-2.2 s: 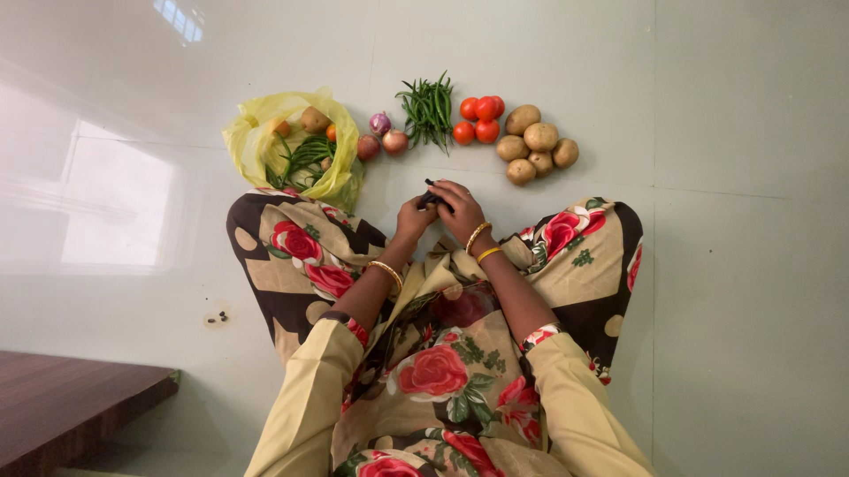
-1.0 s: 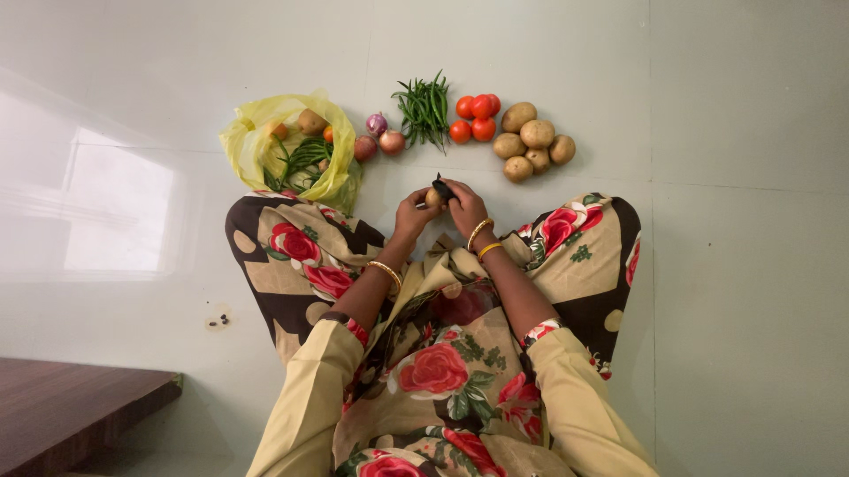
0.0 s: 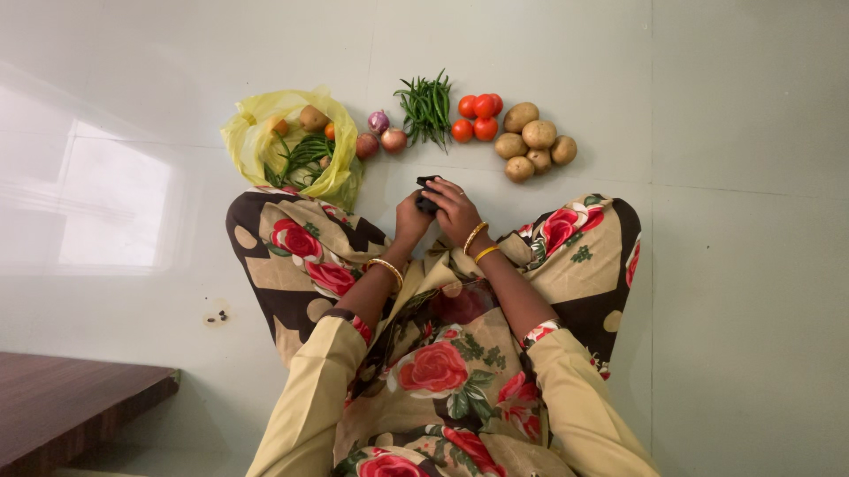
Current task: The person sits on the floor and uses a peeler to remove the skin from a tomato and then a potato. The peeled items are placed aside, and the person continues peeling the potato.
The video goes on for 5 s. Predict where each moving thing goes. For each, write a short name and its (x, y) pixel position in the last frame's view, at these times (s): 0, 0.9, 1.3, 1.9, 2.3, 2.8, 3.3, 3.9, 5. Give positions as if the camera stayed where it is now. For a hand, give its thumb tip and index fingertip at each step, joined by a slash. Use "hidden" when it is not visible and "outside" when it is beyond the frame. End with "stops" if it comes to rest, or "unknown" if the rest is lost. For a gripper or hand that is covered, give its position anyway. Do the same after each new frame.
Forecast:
small black cloth: (426, 195) (423, 190) (436, 190) (454, 179) (422, 188) (447, 179) (455, 177) (438, 181) (457, 178)
right hand: (443, 209)/(425, 194) (433, 205)/(425, 187) (439, 195)/(440, 183) (455, 182)/(451, 189) (429, 204)/(421, 195) (452, 186)/(451, 182) (458, 177)/(461, 195) (443, 189)/(443, 187) (466, 180)/(459, 187)

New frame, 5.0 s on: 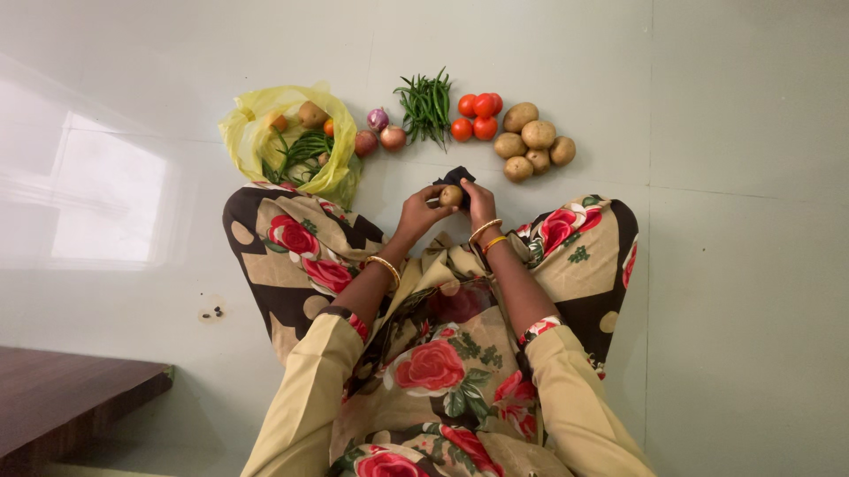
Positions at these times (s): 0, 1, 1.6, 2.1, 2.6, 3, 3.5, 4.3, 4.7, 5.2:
small brown potato: (451, 196) (441, 196) (441, 202) (433, 200) (428, 198) (440, 194) (429, 190) (427, 195) (436, 193) (441, 193)
small black cloth: (458, 179) (453, 179) (454, 186) (434, 185) (432, 185) (451, 177) (440, 178) (433, 182) (448, 178) (454, 181)
left hand: (454, 209)/(444, 188) (445, 210)/(436, 185) (449, 215)/(438, 193) (442, 209)/(431, 194) (439, 204)/(427, 190) (448, 207)/(436, 183) (438, 197)/(428, 182) (438, 201)/(426, 185) (444, 203)/(431, 184) (446, 205)/(436, 185)
right hand: (467, 181)/(460, 188) (453, 183)/(460, 198) (454, 184)/(459, 200) (438, 195)/(439, 193) (438, 196)/(440, 199) (454, 181)/(457, 198) (446, 187)/(444, 182) (439, 194)/(437, 186) (450, 184)/(457, 194) (458, 182)/(461, 196)

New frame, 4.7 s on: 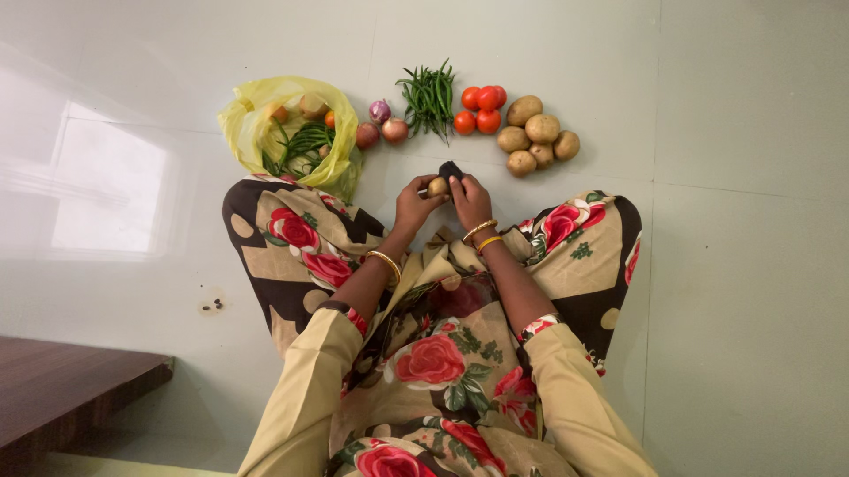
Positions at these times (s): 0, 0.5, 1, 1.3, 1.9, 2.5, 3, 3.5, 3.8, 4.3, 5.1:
small brown potato: (438, 187) (443, 187) (429, 191) (442, 189) (426, 187) (419, 184) (440, 188) (432, 181) (440, 186) (441, 186) (449, 194)
small black cloth: (450, 172) (456, 175) (436, 177) (453, 172) (438, 178) (434, 180) (452, 173) (445, 171) (449, 170) stops
left hand: (446, 197)/(433, 178) (448, 199)/(438, 179) (438, 197)/(427, 176) (449, 203)/(436, 178) (436, 192)/(421, 177) (429, 189)/(414, 175) (446, 198)/(432, 178) (438, 190)/(430, 175) (445, 192)/(437, 181) (442, 187)/(437, 187) (447, 199)/(444, 187)
right hand: (452, 178)/(458, 188) (460, 176)/(463, 191) (442, 186)/(441, 181) (458, 174)/(457, 187) (441, 185)/(442, 179) (437, 189)/(439, 189) (455, 177)/(459, 190) (448, 180)/(449, 182) (452, 178)/(458, 189) (454, 179)/(456, 186) (459, 176)/(459, 182)

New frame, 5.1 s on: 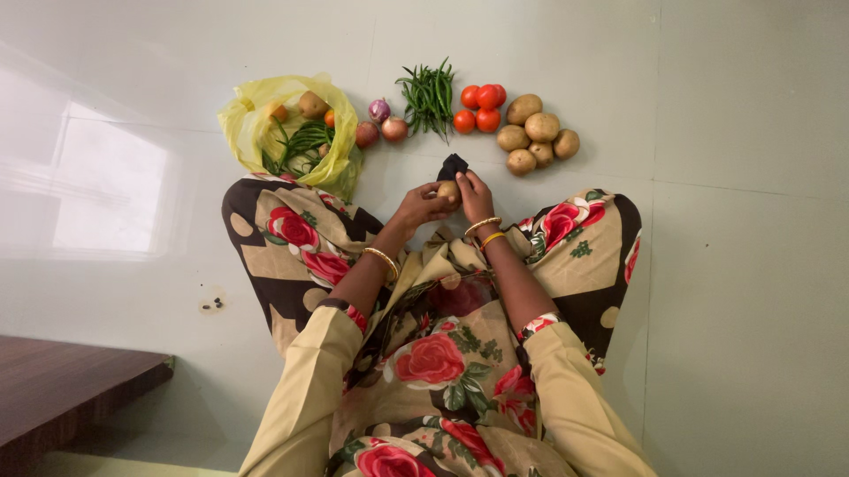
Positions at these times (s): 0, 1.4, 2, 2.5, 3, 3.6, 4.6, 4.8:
small black cloth: (452, 168) (454, 166) (434, 171) (426, 183) (449, 169) (454, 174) (431, 178) (448, 168)
left hand: (446, 197)/(444, 185) (443, 202)/(440, 172) (444, 198)/(432, 176) (438, 200)/(427, 184) (443, 202)/(435, 173) (445, 196)/(434, 168) (440, 195)/(431, 186) (444, 195)/(433, 172)
right hand: (459, 174)/(458, 180) (459, 169)/(454, 182) (441, 181)/(441, 171) (433, 198)/(427, 182) (448, 178)/(453, 188) (455, 174)/(451, 185) (433, 194)/(431, 180) (451, 176)/(449, 183)

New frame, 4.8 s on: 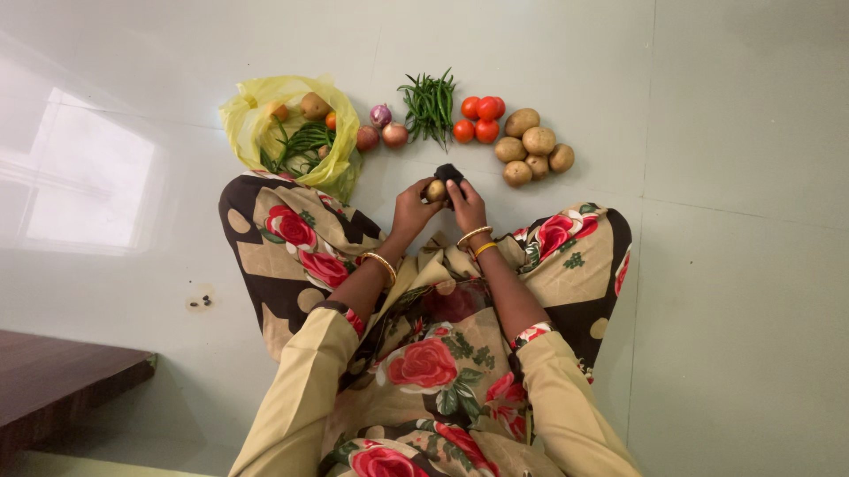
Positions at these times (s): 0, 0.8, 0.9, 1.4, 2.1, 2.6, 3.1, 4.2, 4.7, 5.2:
small black cloth: (448, 176) (450, 178) (451, 181) (453, 177) (455, 176) (432, 184) (456, 175) (432, 183) (450, 173) (449, 172)
left hand: (444, 202)/(433, 179) (447, 208)/(436, 183) (447, 210)/(438, 185) (446, 208)/(440, 181) (445, 206)/(440, 178) (440, 206)/(431, 196) (448, 209)/(441, 180) (439, 198)/(432, 184) (447, 206)/(438, 181) (444, 200)/(433, 174)
right hand: (451, 183)/(448, 190) (454, 183)/(456, 191) (453, 183)/(457, 195) (457, 178)/(452, 189) (460, 179)/(455, 180) (436, 199)/(437, 186) (462, 183)/(454, 181) (437, 195)/(435, 185) (455, 179)/(450, 186) (454, 181)/(446, 178)

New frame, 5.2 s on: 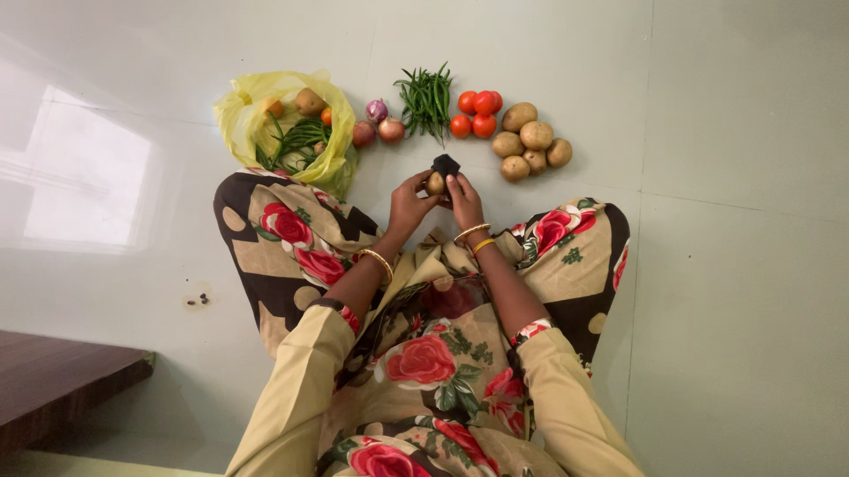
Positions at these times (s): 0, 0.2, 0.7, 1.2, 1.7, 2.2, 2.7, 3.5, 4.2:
small black cloth: (446, 167) (452, 168) (430, 174) (437, 178) (452, 172) (442, 176) (451, 168) (450, 169) (441, 171)
left hand: (440, 195)/(429, 168) (446, 199)/(436, 169) (440, 199)/(429, 183) (441, 204)/(429, 185) (441, 206)/(442, 174) (442, 207)/(432, 181) (435, 181)/(439, 179) (444, 195)/(431, 172) (424, 177)/(440, 190)
right hand: (450, 176)/(442, 172) (458, 176)/(448, 176) (439, 186)/(438, 175) (441, 187)/(443, 185) (462, 175)/(451, 180) (444, 182)/(443, 185) (458, 176)/(451, 181) (448, 177)/(448, 190) (452, 177)/(435, 184)

